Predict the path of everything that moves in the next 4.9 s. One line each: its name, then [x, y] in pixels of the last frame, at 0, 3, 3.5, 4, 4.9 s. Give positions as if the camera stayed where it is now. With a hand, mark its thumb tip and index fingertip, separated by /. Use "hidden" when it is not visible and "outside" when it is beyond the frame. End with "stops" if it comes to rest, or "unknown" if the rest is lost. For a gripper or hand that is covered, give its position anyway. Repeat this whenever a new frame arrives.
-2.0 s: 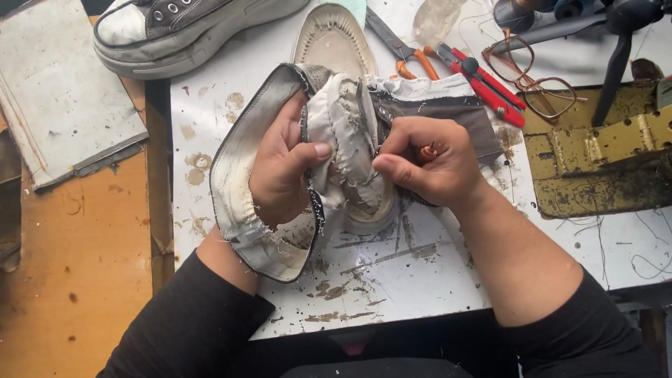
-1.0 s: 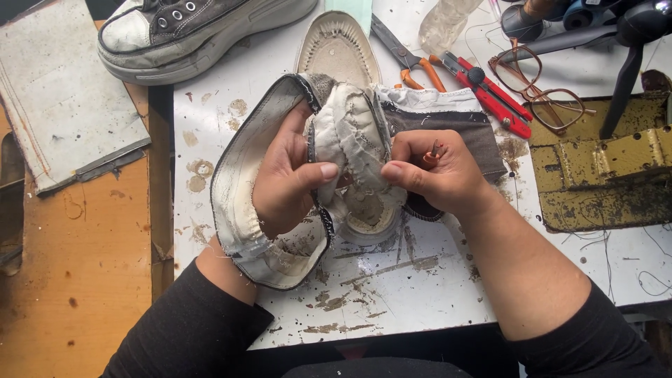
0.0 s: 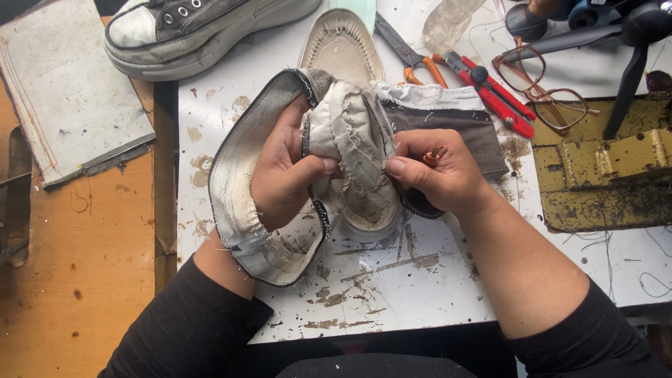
black and white canvas shoe upper: [344, 142] [327, 179] [330, 159] [341, 159] [342, 140]
orange-handled seam ripper: [432, 158] [416, 180] [397, 166] [404, 167] [408, 187]
right hand: [389, 159]/[403, 180] [370, 180]/[362, 151] [351, 180]/[354, 129] [368, 177]/[364, 137] [358, 198]/[372, 154]

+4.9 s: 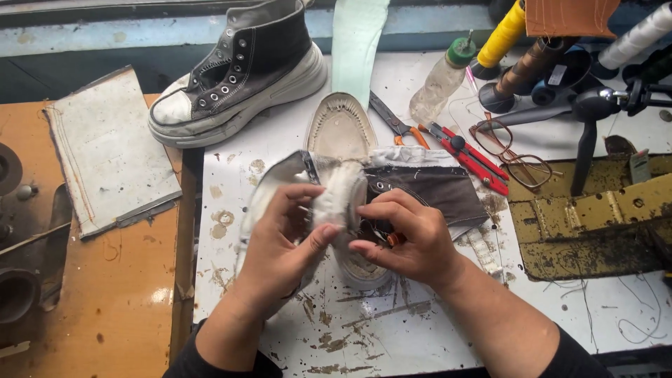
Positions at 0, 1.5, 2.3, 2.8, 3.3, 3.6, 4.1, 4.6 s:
black and white canvas shoe upper: [338, 200] [356, 228] [353, 239] [353, 224] [351, 225] [350, 223] [355, 226] [358, 230]
orange-handled seam ripper: [393, 238] [413, 244] [423, 246] hidden hidden hidden [376, 257] [398, 244]
left hand: [338, 230]/[324, 197] [359, 258]/[334, 258] [349, 254]/[328, 273] [344, 238]/[349, 238] [339, 242]/[343, 252] [340, 244]/[341, 255] [348, 254]/[352, 254] [370, 266]/[350, 278]
right hand: [351, 247]/[362, 211] [381, 236]/[381, 248] [381, 268]/[379, 257] [432, 325]/[416, 313] [374, 267]/[381, 268] [374, 264]/[381, 268] [374, 262]/[384, 270] [402, 250]/[407, 245]

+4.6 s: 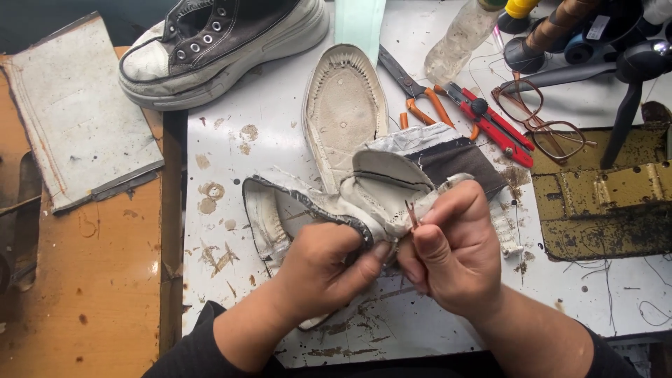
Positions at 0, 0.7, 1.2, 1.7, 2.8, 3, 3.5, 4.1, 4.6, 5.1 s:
orange-handled seam ripper: [416, 225] [419, 218] [436, 205] hidden [382, 263] [381, 262] [382, 268] [381, 274] stops
left hand: [379, 248]/[355, 261] [362, 235]/[351, 241] [355, 236]/[367, 246] [353, 236]/[349, 251] [341, 235]/[343, 263] [342, 237]/[342, 266] [344, 238]/[347, 273] [345, 246]/[350, 275] [343, 248]/[345, 279] [346, 252]/[347, 288]
right hand: [422, 233]/[426, 226] [386, 236]/[396, 210] [399, 224]/[401, 221] [401, 275]/[392, 246] [386, 275]/[386, 264] [387, 275]/[386, 262] [386, 275]/[387, 265] [387, 285]/[386, 276] [384, 283]/[389, 280] [384, 286]/[390, 283]

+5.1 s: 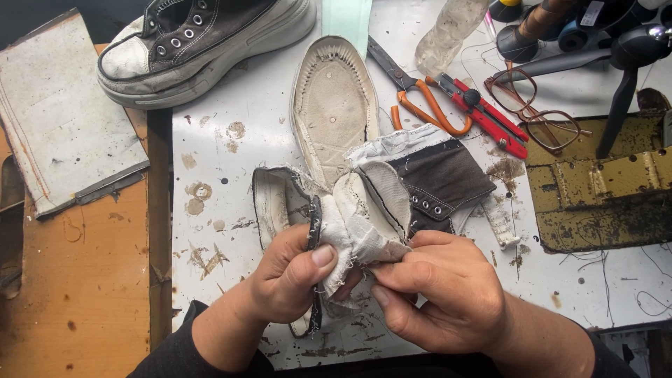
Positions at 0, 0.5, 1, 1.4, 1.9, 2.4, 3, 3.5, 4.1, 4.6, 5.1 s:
black and white canvas shoe upper: [353, 216] [352, 222] [354, 222] [353, 217] [363, 210] [354, 207] [366, 243] [367, 223] [360, 216] [360, 220] [359, 222]
orange-handled seam ripper: [370, 276] [373, 282] [380, 283] [380, 264] [394, 243] [410, 221] [438, 237] [439, 221] [388, 265] [385, 267] [382, 269]
left hand: [333, 252]/[336, 288] [340, 265]/[349, 277] [354, 273]/[380, 256] [356, 259]/[345, 276] [351, 248]/[352, 260] [364, 246]/[346, 249] [359, 282]/[323, 291] [358, 243]/[341, 259] [342, 231]/[328, 263] [339, 239]/[320, 268] [345, 251]/[329, 270]
right hand: [372, 285]/[378, 282] [375, 292]/[381, 278] [382, 297]/[391, 276] [382, 282]/[392, 259] [452, 228]/[462, 214] [371, 246]/[393, 240] [402, 277]/[407, 265] [384, 241]/[386, 234] [391, 280]/[385, 259] [387, 274]/[385, 263] [384, 276]/[382, 268]

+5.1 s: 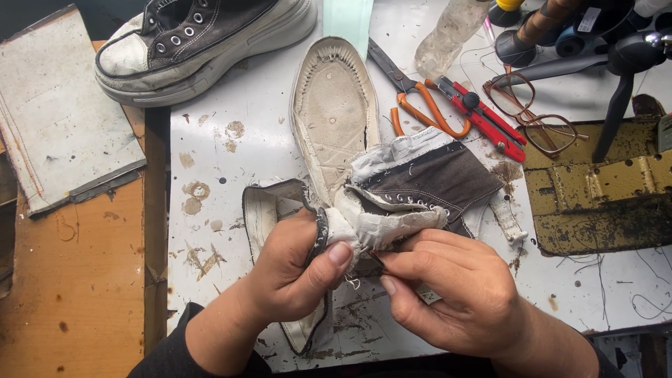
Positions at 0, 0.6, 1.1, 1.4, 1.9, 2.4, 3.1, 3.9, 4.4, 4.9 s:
black and white canvas shoe upper: [359, 220] [359, 219] [358, 215] [384, 215] [362, 224] [364, 236] [356, 215] [356, 219] [355, 217] [373, 237]
orange-handled seam ripper: [382, 268] [384, 266] [375, 253] [388, 249] [413, 242] [425, 228] [404, 251] [380, 278] [370, 257] [530, 237]
left hand: [345, 250]/[328, 269] [352, 256]/[339, 269] [357, 252]/[366, 247] [390, 275]/[365, 279] [364, 252]/[341, 275] [355, 261]/[326, 290] [334, 252]/[319, 283] [336, 256]/[312, 282] [343, 258]/[323, 281] [380, 286]/[349, 301]
right hand: [383, 276]/[382, 267] [384, 274]/[388, 273] [381, 267]/[383, 256] [554, 235]/[561, 212] [375, 256]/[389, 258] [403, 249]/[412, 240] [385, 278]/[380, 263] [380, 288]/[380, 278] [375, 274]/[374, 259] [543, 206]/[503, 234]

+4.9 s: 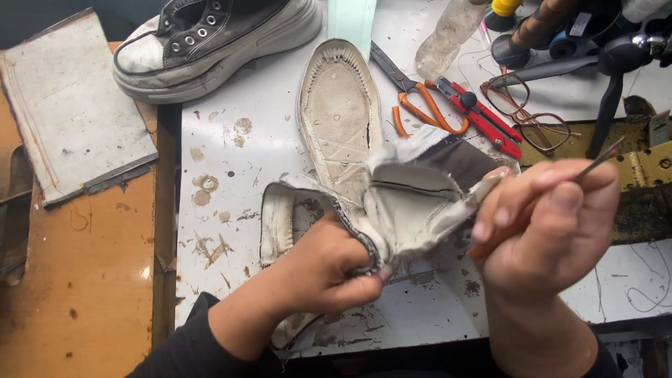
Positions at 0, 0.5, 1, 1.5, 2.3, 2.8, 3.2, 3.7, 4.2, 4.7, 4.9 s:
black and white canvas shoe upper: [378, 220] [361, 197] [367, 208] [370, 204] [363, 215] [363, 216] [365, 217] [378, 220] [366, 190] [349, 199] [352, 200]
orange-handled seam ripper: [525, 215] [423, 214] [443, 206] [535, 264] [387, 273] [388, 273] [387, 271] [490, 245] [454, 241] [422, 237] [421, 235]
left hand: [384, 270]/[354, 284] [346, 227]/[329, 234] [366, 236]/[345, 252] [340, 220]/[332, 247] [336, 237]/[317, 279] [337, 240]/[322, 279] [351, 254]/[332, 281] [371, 268]/[363, 283] [352, 238]/[354, 227] [345, 210]/[350, 186] [346, 218]/[343, 201]
right hand: [537, 185]/[501, 215] [380, 221]/[396, 210] [396, 225]/[397, 219] [543, 244]/[530, 225] [383, 284]/[385, 268] [391, 281]/[381, 268] [391, 278]/[387, 269] [504, 222]/[491, 212] [382, 242]/[387, 229] [384, 236]/[380, 177] [381, 234]/[382, 205]

